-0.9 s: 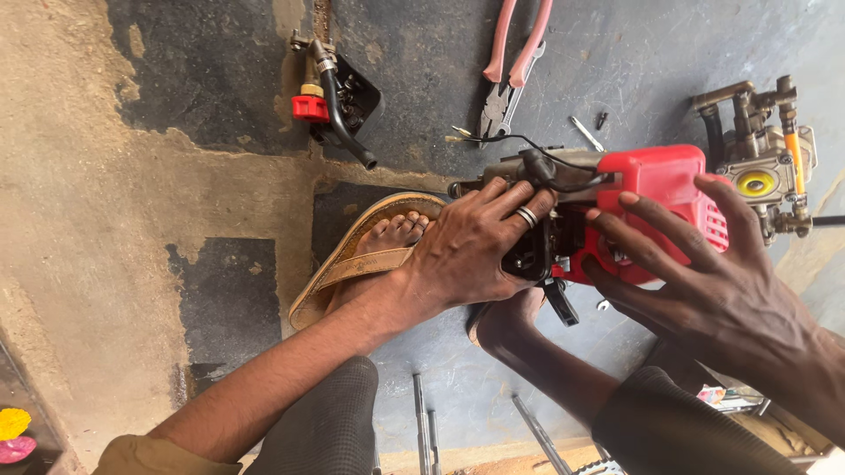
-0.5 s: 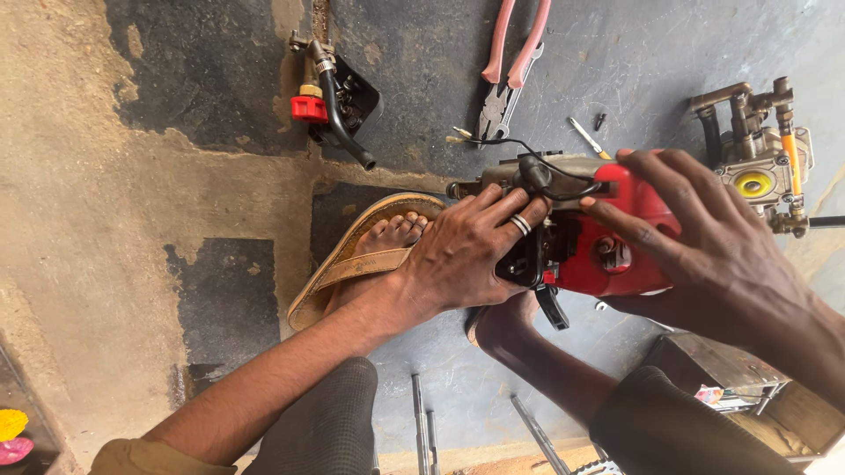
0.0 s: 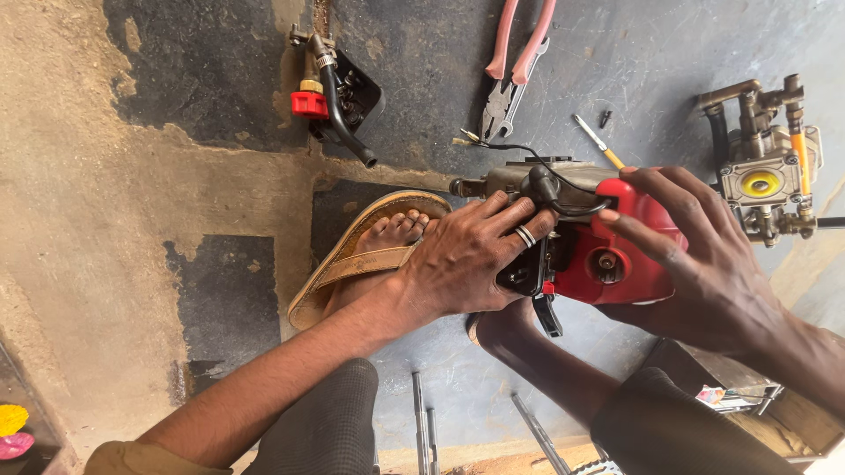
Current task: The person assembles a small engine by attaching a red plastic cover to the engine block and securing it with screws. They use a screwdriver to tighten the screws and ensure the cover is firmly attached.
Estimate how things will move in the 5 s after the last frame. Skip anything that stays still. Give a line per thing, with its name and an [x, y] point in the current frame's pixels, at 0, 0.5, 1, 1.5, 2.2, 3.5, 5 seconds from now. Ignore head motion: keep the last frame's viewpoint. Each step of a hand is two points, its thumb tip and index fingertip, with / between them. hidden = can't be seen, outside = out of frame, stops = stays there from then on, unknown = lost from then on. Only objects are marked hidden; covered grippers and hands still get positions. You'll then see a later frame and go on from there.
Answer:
red plastic engine cover: [623, 245] [617, 249] [616, 255] [608, 243] [606, 242] [566, 230] [559, 270]
small engine block: [547, 227] [543, 229] [538, 226] [538, 225] [539, 224] [523, 213] [512, 235]
left hand: [528, 290]/[547, 212] [517, 294]/[543, 216] [522, 287]/[537, 211] [524, 291]/[532, 207] [517, 286]/[536, 205] [491, 283]/[515, 198] [460, 297]/[487, 229]
right hand: [603, 311]/[604, 216] [598, 316]/[597, 214] [591, 311]/[608, 222] [586, 302]/[606, 186] [582, 307]/[601, 185] [665, 209]/[651, 174] [604, 315]/[650, 201]

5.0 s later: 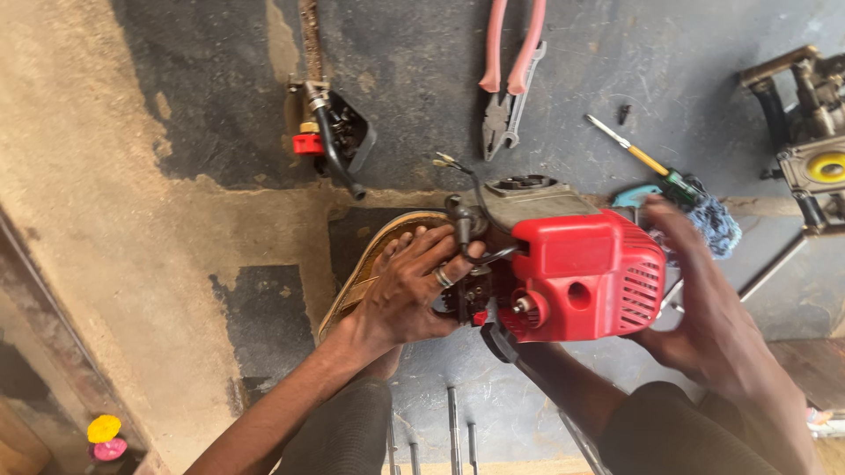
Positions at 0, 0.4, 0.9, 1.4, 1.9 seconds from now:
red plastic engine cover: [584, 276] [592, 263] [598, 261] [584, 265] [593, 260]
small engine block: [512, 251] [507, 253] [504, 252] [506, 239] [520, 227]
left hand: [472, 310]/[484, 248] [480, 306]/[494, 237] [484, 309]/[497, 233] [471, 302]/[490, 233] [478, 305]/[485, 236]
right hand: [614, 330]/[651, 211] [570, 349]/[571, 238] [563, 335]/[584, 224] [566, 361]/[613, 199] [482, 389]/[447, 289]

